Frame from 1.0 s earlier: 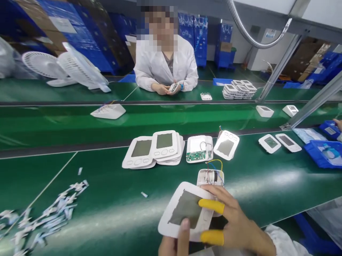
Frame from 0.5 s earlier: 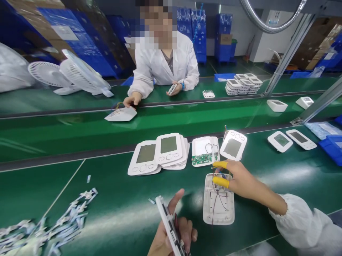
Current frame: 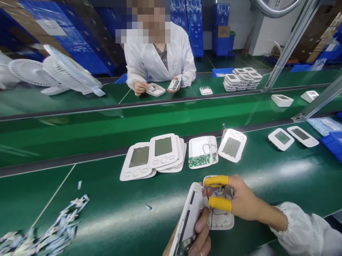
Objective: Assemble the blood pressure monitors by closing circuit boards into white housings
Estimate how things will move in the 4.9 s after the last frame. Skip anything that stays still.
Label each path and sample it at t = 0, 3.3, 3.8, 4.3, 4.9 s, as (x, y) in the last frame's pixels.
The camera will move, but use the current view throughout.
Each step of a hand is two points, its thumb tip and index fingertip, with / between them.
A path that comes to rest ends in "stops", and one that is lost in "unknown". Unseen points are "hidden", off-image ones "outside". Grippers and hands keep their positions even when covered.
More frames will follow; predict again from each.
white front panel with LCD and circuit board: (187, 220) hidden (186, 213) (200, 202) (203, 203)

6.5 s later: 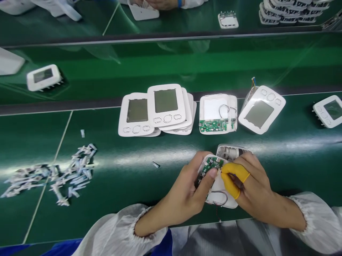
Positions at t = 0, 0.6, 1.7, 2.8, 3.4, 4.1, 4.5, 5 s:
white front panel with LCD and circuit board: (217, 183) (218, 181) (215, 168) (209, 182) stops
left hand: (217, 169)/(218, 168) (216, 168)/(218, 169) (223, 150)/(221, 145) (214, 174)/(218, 174) (215, 174)/(217, 173) (214, 174)/(216, 172) (215, 175)/(217, 171) (215, 172)/(217, 172)
right hand: (228, 173)/(223, 178) (228, 170)/(222, 179) (222, 218)/(217, 218) (218, 174)/(211, 172) (218, 177)/(211, 176) (217, 179)/(211, 177) (219, 176)/(215, 175) (219, 175)/(216, 171)

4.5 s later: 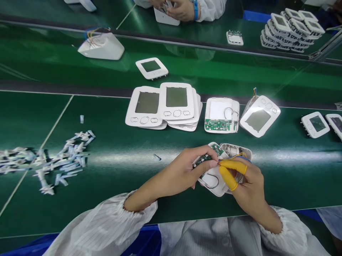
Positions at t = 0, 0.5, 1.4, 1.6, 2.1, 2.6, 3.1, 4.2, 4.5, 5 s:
white front panel with LCD and circuit board: (215, 173) (214, 173) (216, 170) (216, 169) (216, 171) (216, 169) (216, 169) (217, 169) (256, 179) (281, 156)
left hand: (219, 167)/(220, 165) (219, 164)/(219, 166) (218, 159)/(222, 142) (218, 159)/(225, 153) (222, 164)/(222, 167) (218, 158)/(221, 141) (215, 154)/(217, 140) (218, 170)/(222, 137) (234, 181)/(244, 182) (280, 218)/(321, 225)
right hand: (221, 169)/(219, 167) (221, 169)/(220, 164) (225, 165)/(224, 163) (226, 166)/(226, 164) (224, 169)/(225, 165) (226, 167)/(225, 165) (225, 166)/(222, 166) (224, 176)/(221, 170) (296, 221)/(304, 168) (261, 191)/(272, 123)

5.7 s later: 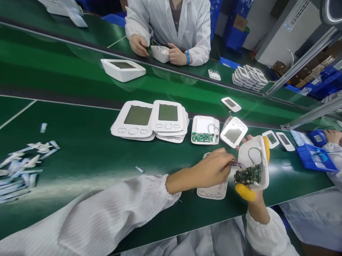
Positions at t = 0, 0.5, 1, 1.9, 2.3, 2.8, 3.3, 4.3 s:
white front panel with LCD and circuit board: (252, 164) (217, 174) (218, 174) (219, 173) (219, 170) (218, 169) (217, 170) (216, 171)
left hand: (231, 167)/(233, 171) (210, 167)/(221, 165) (194, 191)/(203, 179) (202, 170)/(202, 175) (209, 167)/(207, 169) (207, 178)/(211, 183) (206, 177)/(211, 180) (199, 179)/(204, 186)
right hand: (231, 186)/(257, 141) (207, 193)/(216, 151) (209, 192)/(215, 153) (209, 195)/(218, 152) (207, 192)/(218, 150) (207, 191)/(218, 149) (208, 192)/(213, 153) (210, 186)/(205, 165)

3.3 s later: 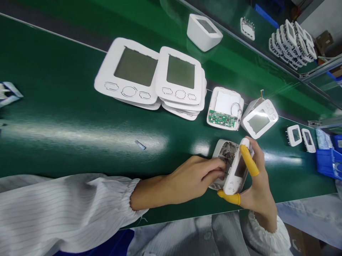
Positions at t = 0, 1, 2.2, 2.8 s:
white front panel with LCD and circuit board: (238, 167) (234, 166) (233, 167) (231, 166)
white rear housing with wires: (224, 164) (224, 164) (224, 164) (214, 160)
left hand: (221, 170)/(227, 175) (213, 170)/(218, 180) (211, 166)/(215, 179) (210, 176)/(221, 170)
right hand: (220, 185)/(240, 146) (222, 178)/(225, 158) (220, 180)/(225, 159) (217, 184)/(222, 159)

